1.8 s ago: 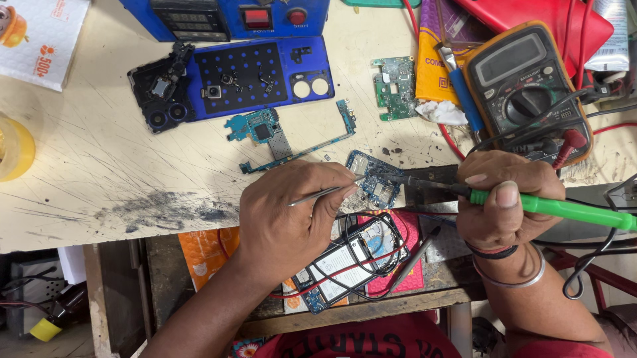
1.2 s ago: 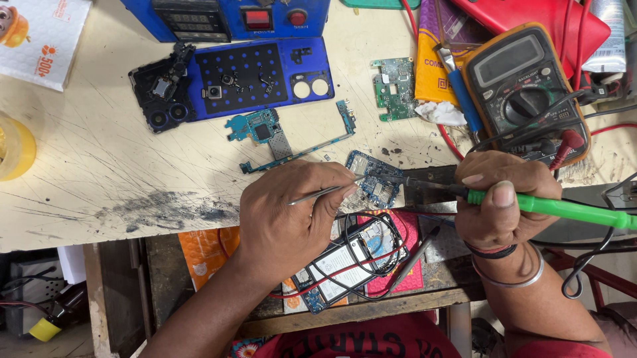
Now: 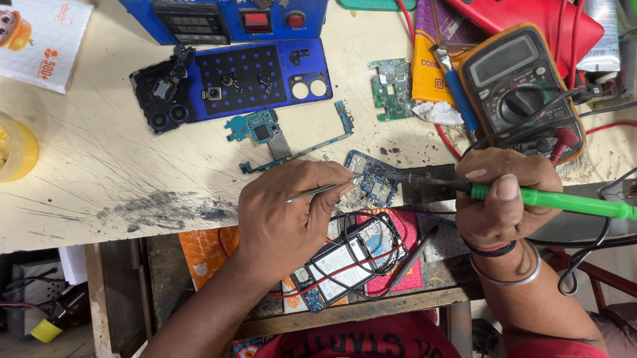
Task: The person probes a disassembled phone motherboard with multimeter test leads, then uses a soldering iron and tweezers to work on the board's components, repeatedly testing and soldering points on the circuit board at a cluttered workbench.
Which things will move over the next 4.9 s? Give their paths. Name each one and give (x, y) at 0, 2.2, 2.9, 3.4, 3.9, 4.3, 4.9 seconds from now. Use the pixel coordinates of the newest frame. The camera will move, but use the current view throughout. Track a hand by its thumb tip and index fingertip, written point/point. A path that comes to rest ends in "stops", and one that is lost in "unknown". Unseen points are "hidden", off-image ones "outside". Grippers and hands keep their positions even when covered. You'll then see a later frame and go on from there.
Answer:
metal tweezers: (322, 189) (315, 192) (310, 185) (318, 189) (314, 192) (292, 203) hidden
left hand: (349, 184)/(341, 178) (352, 192)/(346, 179) (346, 182)/(336, 174) (356, 185)/(347, 174) (357, 190)/(343, 181) (345, 197)/(334, 186) (265, 292)/(269, 273)

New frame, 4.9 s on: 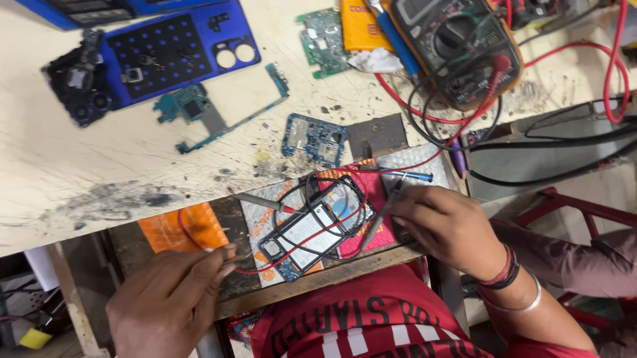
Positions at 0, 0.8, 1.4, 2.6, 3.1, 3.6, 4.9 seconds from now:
grey multimeter probe with red lead: (262, 202) (262, 202) (273, 208) hidden hidden hidden (260, 160)
grey multimeter probe with black lead: (378, 221) (401, 251) (415, 236) (350, 237) (343, 226) (395, 241) (406, 157)
left hand: (220, 267)/(220, 248) (230, 235)/(232, 205) (231, 223)/(240, 209) unknown
right hand: (404, 225)/(394, 209) (436, 250)/(425, 236) (440, 235)/(435, 222) (388, 224)/(376, 208) (376, 230)/(368, 199) (390, 224)/(402, 179) (356, 149)/(358, 131)

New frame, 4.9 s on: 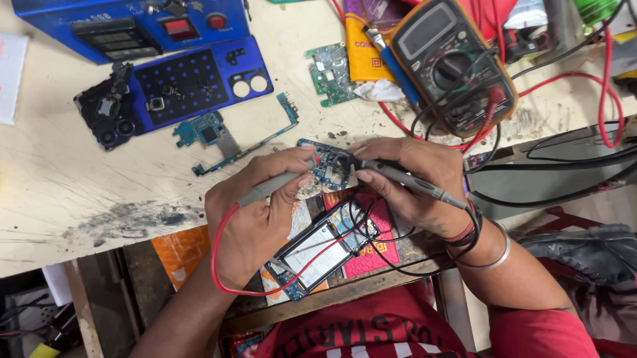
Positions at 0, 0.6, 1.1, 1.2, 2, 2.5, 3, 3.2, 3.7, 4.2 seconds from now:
grey multimeter probe with black lead: (408, 180) (394, 186) (388, 191) (388, 192) (392, 190) (390, 192) stops
left hand: (307, 170)/(302, 159) (305, 171)/(301, 159) (294, 168)/(289, 161) (294, 167)/(286, 161) (292, 166)/(279, 158) stops
right hand: (360, 174)/(362, 158) (347, 179)/(346, 162) (341, 182)/(343, 164) (341, 182)/(343, 164) (343, 180)/(345, 165) (341, 179)/(341, 170) (340, 181)/(341, 172) stops

